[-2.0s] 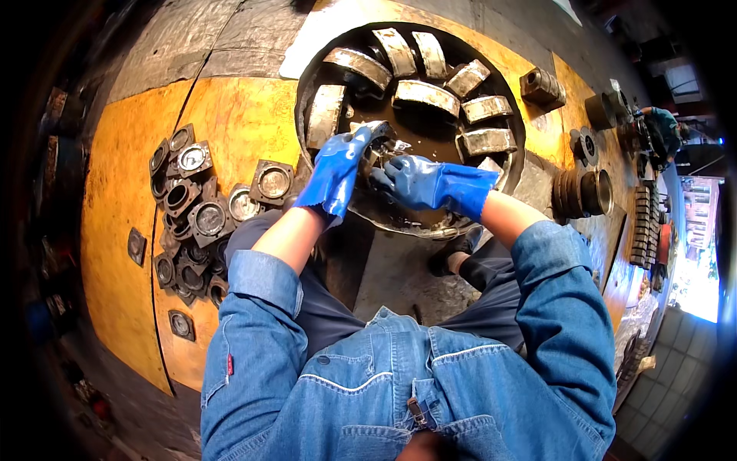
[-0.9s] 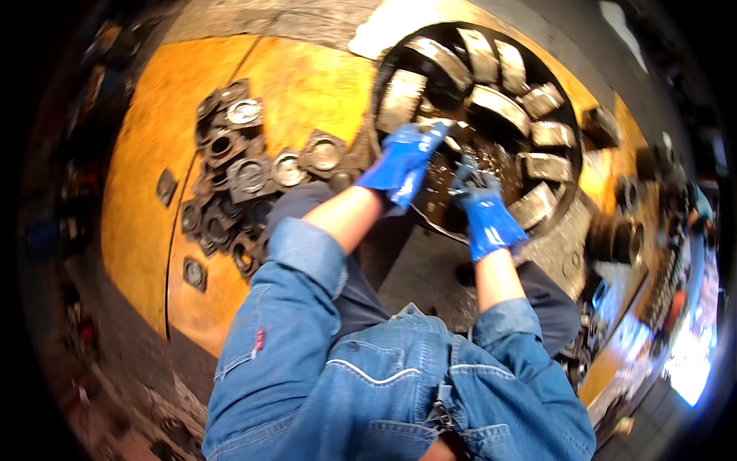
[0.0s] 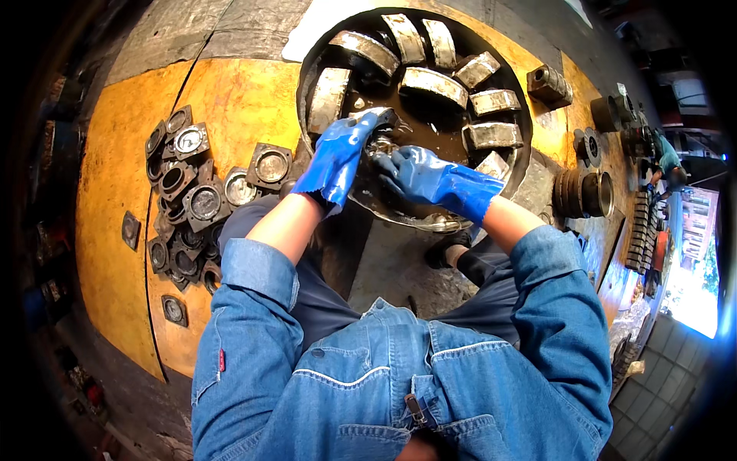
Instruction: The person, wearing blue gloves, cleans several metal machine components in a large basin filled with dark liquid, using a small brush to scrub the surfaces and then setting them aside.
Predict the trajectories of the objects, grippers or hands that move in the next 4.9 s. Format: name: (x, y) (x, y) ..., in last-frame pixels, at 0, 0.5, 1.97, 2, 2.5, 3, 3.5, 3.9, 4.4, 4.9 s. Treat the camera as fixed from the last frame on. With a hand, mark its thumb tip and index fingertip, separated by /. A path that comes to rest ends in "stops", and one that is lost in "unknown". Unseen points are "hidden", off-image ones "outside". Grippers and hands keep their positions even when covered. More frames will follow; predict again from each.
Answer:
small brush with red-tipped handle: (387, 153) (380, 161) (379, 160) (380, 157) (368, 143) (388, 145) (369, 135) (409, 124) (393, 146) (403, 131)
left hand: (379, 116)/(390, 119) (374, 117)/(383, 127) (375, 118)/(384, 123) (376, 119)/(384, 123) (377, 120)/(386, 126) (365, 116)/(376, 125) (364, 132)/(376, 120) (371, 125)/(383, 120) (378, 115)/(391, 119) (371, 114)/(385, 119)
right hand: (385, 178)/(379, 158) (382, 164)/(378, 157) (380, 172)/(379, 160) (380, 174)/(379, 160) (371, 151)/(366, 150) (383, 152)/(377, 140) (383, 162)/(382, 153) (389, 130)/(383, 140) (391, 156)/(400, 153) (399, 146)/(408, 144)

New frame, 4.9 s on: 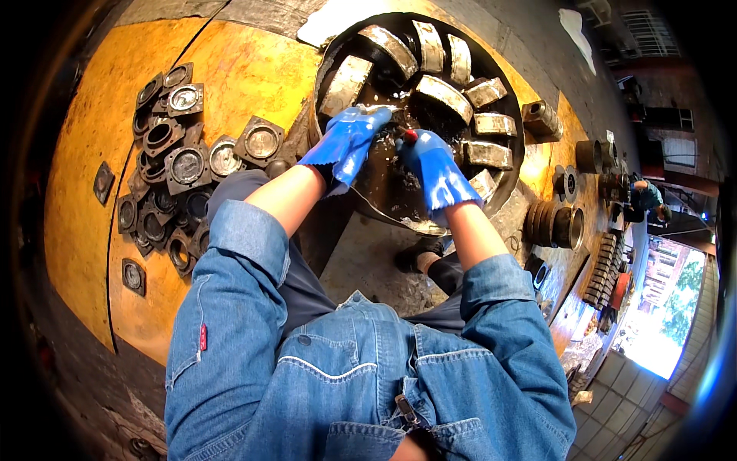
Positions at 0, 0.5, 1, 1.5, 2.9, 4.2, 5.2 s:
square metal housing block with round bore: (379, 138) (384, 138) (396, 152) (385, 146) (390, 140) (405, 157) (401, 156)
small brush with red-tipped handle: (404, 133) (414, 135) (412, 166) (398, 137) (452, 154) (437, 147) (449, 139)
left hand: (387, 108)/(397, 117) (395, 122)/(379, 128) (393, 137)/(387, 142) (392, 134)/(381, 129) (397, 157)/(373, 133) (411, 129)/(398, 121) (392, 87)/(395, 100)
right hand: (398, 147)/(405, 146) (392, 146)/(398, 152) (412, 165)/(414, 159) (395, 152)/(399, 151) (449, 152)/(440, 164) (427, 145)/(420, 152) (441, 136)/(439, 148)

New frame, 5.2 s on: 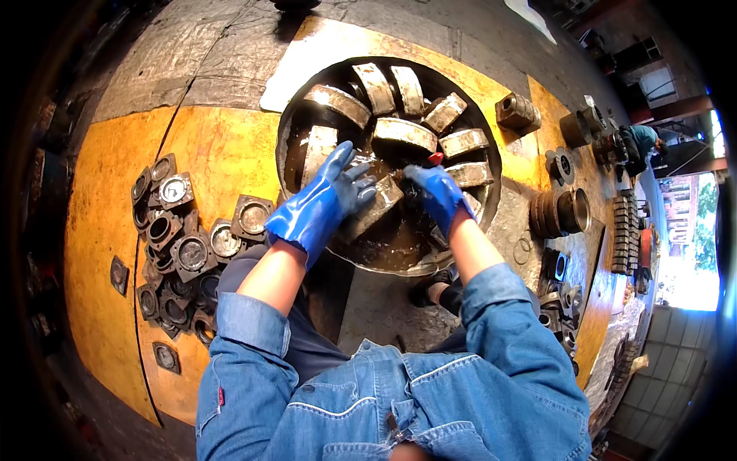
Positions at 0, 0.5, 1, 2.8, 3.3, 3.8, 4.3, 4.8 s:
square metal housing block with round bore: (372, 207) (372, 207) (372, 207) (382, 205) (379, 204) (383, 207) (384, 210) (380, 194)
small brush with red-tipped handle: (419, 169) (420, 158) (378, 156) (411, 170) (401, 169) (409, 169) (403, 169) (447, 175)
left hand: (345, 141)/(356, 150) (367, 141)/(383, 155) (387, 213)/(393, 228) (380, 219)/(388, 221) (394, 214)/(379, 222) (394, 223)/(376, 219) (383, 222)/(381, 227) (383, 199)/(382, 199)
right hand: (410, 170)/(414, 181) (420, 157)/(412, 159) (363, 160)/(363, 154) (409, 174)/(399, 174) (401, 175)/(399, 178) (399, 176)/(395, 178) (395, 173)/(394, 180) (450, 173)/(440, 173)

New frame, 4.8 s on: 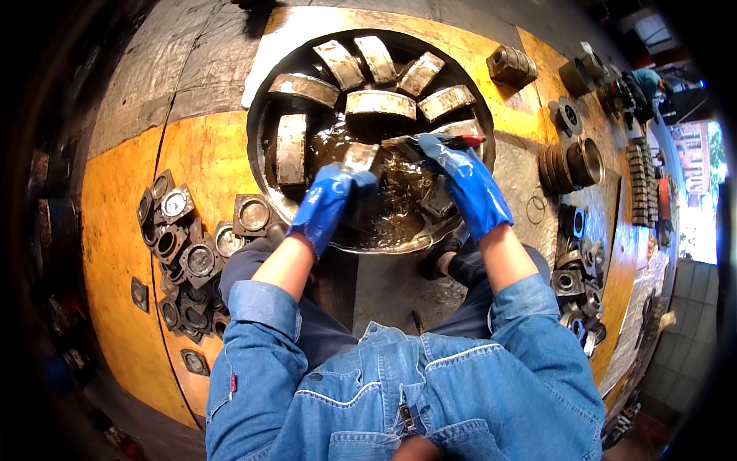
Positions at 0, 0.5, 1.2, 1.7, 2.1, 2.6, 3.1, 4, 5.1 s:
square metal housing block with round bore: (357, 173) (337, 173) (331, 179) (335, 180) stops
small brush with red-tipped handle: (431, 142) (386, 146) (361, 174) (375, 205) (371, 177) (383, 167) (373, 189) (356, 163) (400, 152)
left hand: (367, 177)/(368, 177) (347, 167)/(336, 162) (318, 153)/(315, 160) (317, 152)/(329, 157) (320, 149)/(333, 158) (323, 152)/(335, 158) (322, 155)/(335, 155) (313, 145)/(321, 168) (316, 149)/(327, 158)
right hand: (431, 139)/(424, 140) (368, 144)/(366, 146) (347, 178)/(341, 176) (369, 204)/(359, 196) (366, 179)/(364, 174) (389, 153)/(378, 154) (365, 187)/(364, 178) (347, 174)/(346, 162) (380, 157)/(377, 158)

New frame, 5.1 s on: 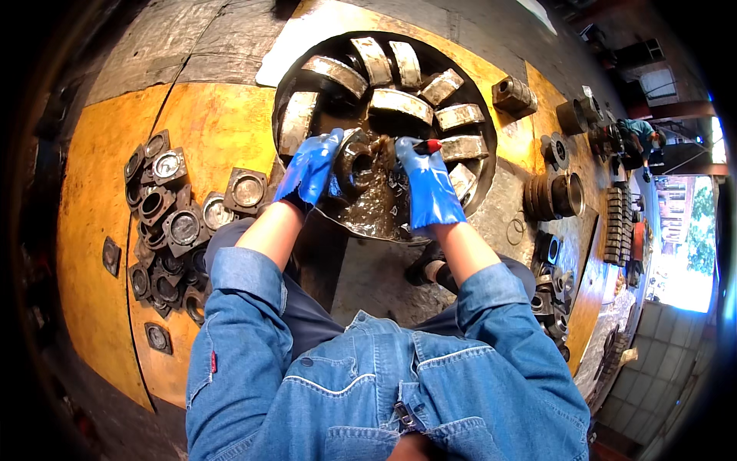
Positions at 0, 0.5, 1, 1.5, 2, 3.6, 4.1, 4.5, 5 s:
square metal housing block with round bore: (352, 165) (352, 164) (352, 163) (349, 164) (348, 163) (362, 163) (387, 166) (380, 159) (357, 173)
small brush with red-tipped handle: (413, 151) (393, 186) (380, 134) (368, 210) (382, 191) (406, 175) (406, 176) (428, 169) (381, 193)
left hand: (338, 132)/(341, 144) (341, 132)/(347, 141) (339, 133)/(345, 144) (338, 131)/(343, 143) (337, 132)/(343, 144) (378, 154)/(365, 154) (406, 167)/(400, 164) (393, 173)/(369, 139) (333, 210)/(330, 166)
right hand: (396, 151)/(390, 153) (380, 182)/(383, 187) (374, 136)/(373, 136) (366, 216)/(357, 206) (374, 194)/(368, 184) (395, 170)/(391, 171) (397, 168)/(393, 171) (423, 168)/(417, 159) (375, 191)/(373, 181)

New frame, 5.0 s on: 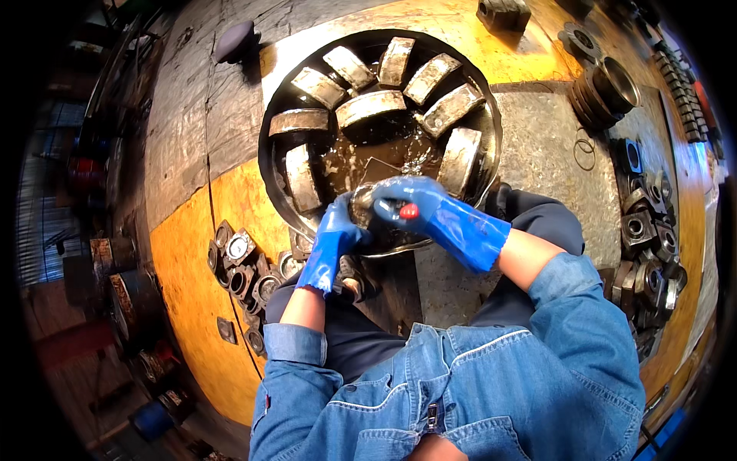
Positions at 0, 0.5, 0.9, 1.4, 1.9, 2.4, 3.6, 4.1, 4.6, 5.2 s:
square metal housing block with round bore: (375, 187) (373, 186) (376, 186) (365, 197) (357, 199) (360, 193) (354, 195) (362, 188) (360, 188) (368, 183)
small brush with red-tipped handle: (386, 206) (393, 155) (396, 161) (386, 158) (383, 163) (383, 150) (384, 146) (388, 147) (386, 149) (396, 148)
left hand: (367, 233)/(350, 193) (386, 204)/(355, 180) (382, 200)/(364, 183) (379, 218)/(358, 187) (369, 223)/(351, 200) (375, 218)/(355, 192) (361, 224)/(343, 201) stops
right hand: (378, 208)/(372, 199) (384, 153)/(387, 153) (389, 160)/(389, 166) (380, 165)/(380, 157) (373, 171)/(379, 179) (375, 155)/(385, 162) (377, 156)/(385, 152) (382, 145)/(386, 138) (379, 151)/(384, 142) (403, 155)/(406, 148)

